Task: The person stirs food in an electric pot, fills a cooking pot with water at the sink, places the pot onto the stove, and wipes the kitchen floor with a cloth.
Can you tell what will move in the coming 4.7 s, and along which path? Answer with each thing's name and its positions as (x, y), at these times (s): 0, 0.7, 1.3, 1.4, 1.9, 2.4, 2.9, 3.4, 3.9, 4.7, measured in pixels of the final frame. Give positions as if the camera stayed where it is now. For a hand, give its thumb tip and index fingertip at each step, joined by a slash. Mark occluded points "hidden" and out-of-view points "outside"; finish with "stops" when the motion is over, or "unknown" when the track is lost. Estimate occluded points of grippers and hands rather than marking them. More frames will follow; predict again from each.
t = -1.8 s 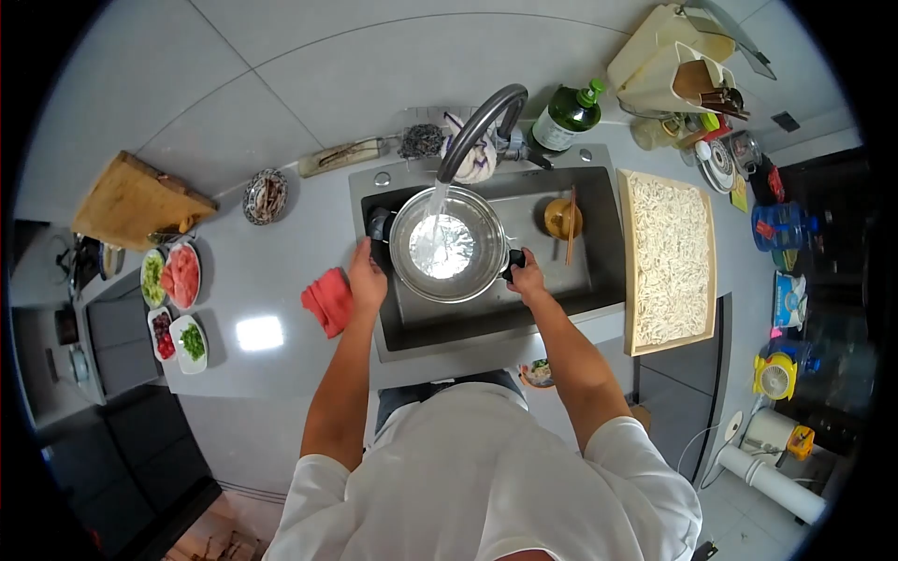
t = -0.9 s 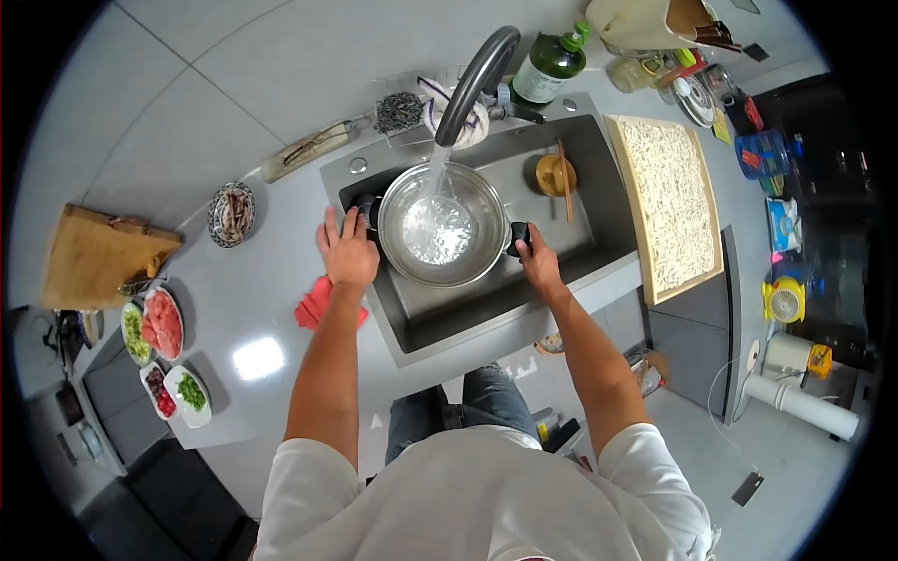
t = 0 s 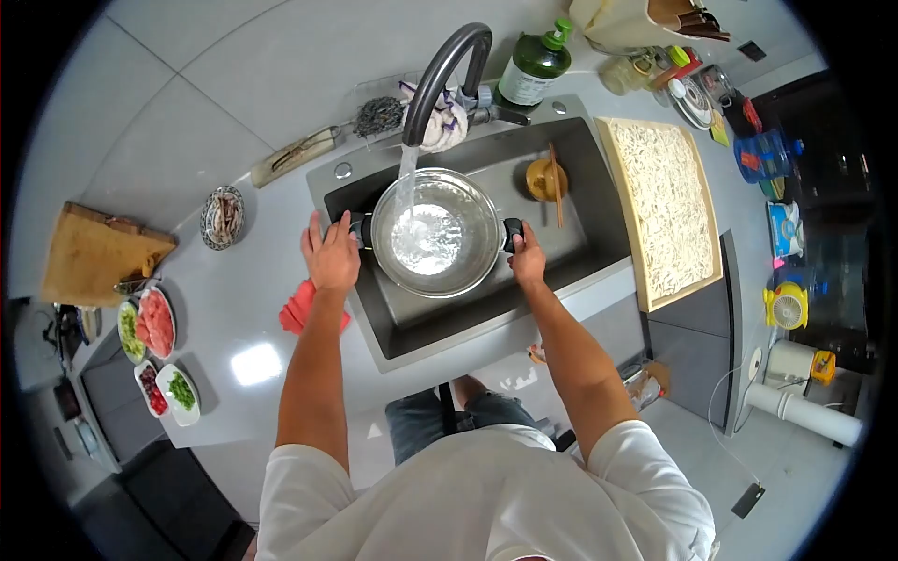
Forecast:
steel pot with black handles: (436, 233) (428, 238) (420, 241) (422, 242) (419, 243) (420, 235) (428, 237) (426, 243) (420, 245) (418, 237)
left hand: (351, 236)/(346, 214) (345, 235)/(334, 217) (314, 240)/(318, 231) (309, 246)/(318, 239) (291, 281)/(304, 272) (284, 281)/(298, 266) (290, 276)/(305, 263) (297, 287)/(309, 276) (296, 284)/(308, 275) (294, 261)/(307, 256)
right hand: (515, 234)/(523, 222) (504, 237)/(511, 221) (530, 225)/(522, 225) (537, 219)/(529, 218) (534, 186)/(525, 179) (549, 174)/(538, 162) (559, 179)/(551, 164) (550, 181)/(542, 167) (535, 185)/(528, 172) (541, 191)/(534, 177)

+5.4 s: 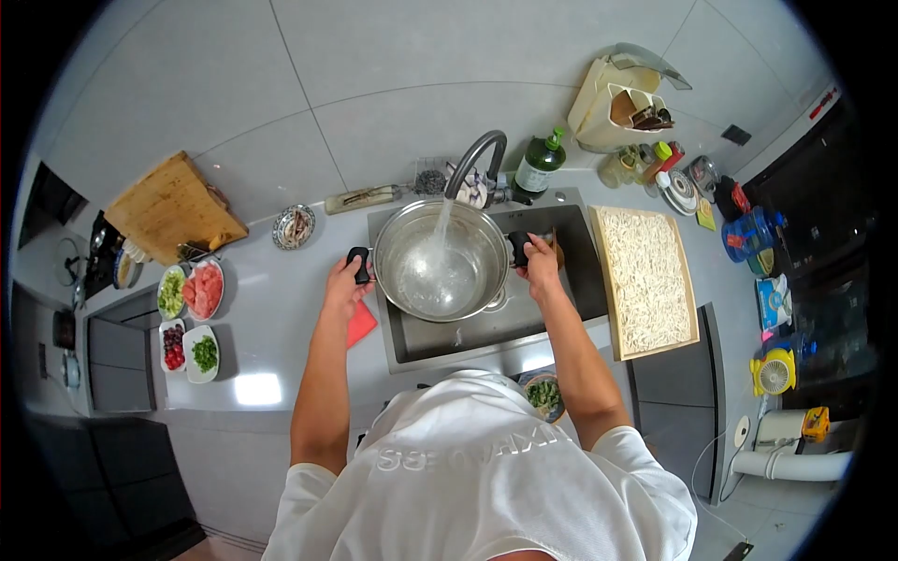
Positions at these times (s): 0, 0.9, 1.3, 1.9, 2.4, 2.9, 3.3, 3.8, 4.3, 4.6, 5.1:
steel pot with black handles: (441, 259) (443, 263) (444, 265) (443, 268) (443, 272) stops
left hand: (358, 257)/(362, 256) (360, 263)/(364, 261) (361, 265)/(365, 263) (362, 268)/(366, 265) (363, 271)/(366, 269) stops

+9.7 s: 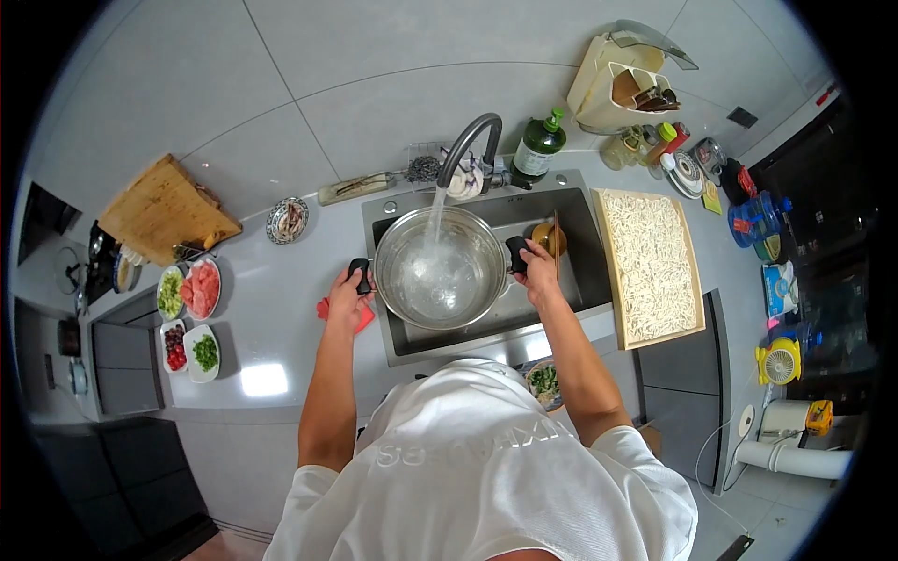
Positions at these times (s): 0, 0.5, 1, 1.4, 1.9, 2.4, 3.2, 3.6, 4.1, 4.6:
left hand: (358, 269)/(363, 267) (359, 270)/(363, 267) (360, 270)/(364, 266) (359, 270)/(364, 266) (360, 270)/(364, 267) (361, 272)/(366, 269) (374, 280)/(376, 279) (374, 271)/(367, 271) (380, 264)/(373, 261) (398, 289)/(392, 285)
right hand: (523, 249)/(525, 241) (524, 250)/(525, 242) (524, 249)/(526, 240) (523, 248)/(525, 240) (523, 249)/(525, 240) (524, 251)/(526, 242) (507, 245)/(511, 238) (502, 242)/(506, 240) (507, 250)/(507, 247) (512, 253)/(515, 251)

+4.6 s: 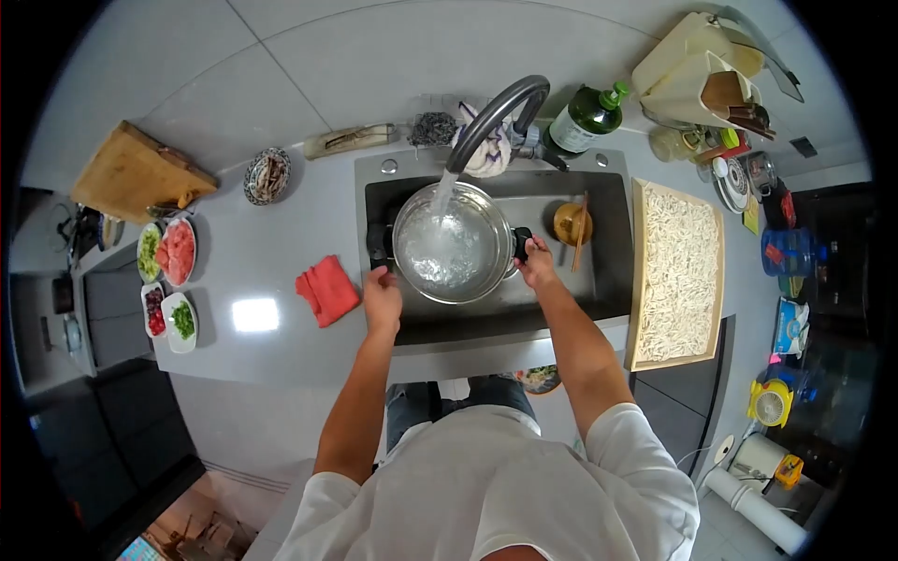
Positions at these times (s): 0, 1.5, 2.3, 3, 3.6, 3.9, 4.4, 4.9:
orange-rimmed trash bin with food scraps: (539, 379) (539, 379) (539, 379) (539, 379) (539, 379) (539, 379) (541, 393) (536, 407)
left hand: (389, 270)/(382, 263) (406, 302)/(405, 300) (523, 375)/(526, 362) (581, 432)/(583, 427) (575, 428)/(576, 424) (553, 399)/(553, 393) (535, 382)/(539, 378) (519, 393)/(520, 389)
right hand: (529, 237)/(532, 234) (508, 221)/(514, 196) (590, 376)/(601, 357) (607, 472)/(615, 462) (579, 470)/(582, 464) (552, 454)/(554, 450) (549, 420)/(551, 418) (552, 435)/(554, 431)

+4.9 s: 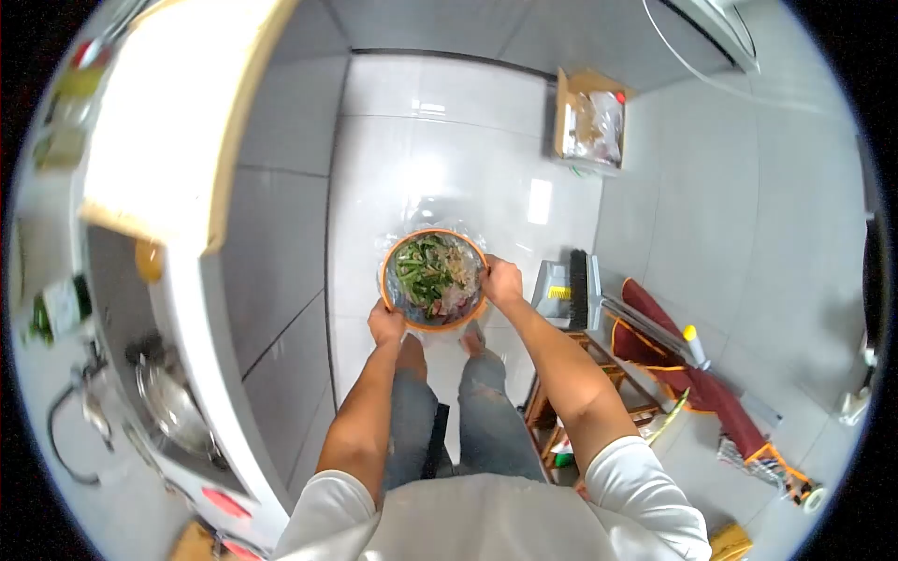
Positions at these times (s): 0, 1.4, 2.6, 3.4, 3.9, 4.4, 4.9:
orange-rimmed trash bin with food scraps: (435, 279) (378, 519) (298, 494) (292, 510) (292, 510) hidden hidden
left hand: (395, 309)/(394, 302) (402, 536)/(401, 530) (309, 504)/(307, 500) (305, 529)/(297, 525) outside outside outside
right hand: (484, 271)/(483, 263) (358, 526)/(355, 519) (294, 485)/(293, 481) (304, 521)/(296, 513) outside outside outside

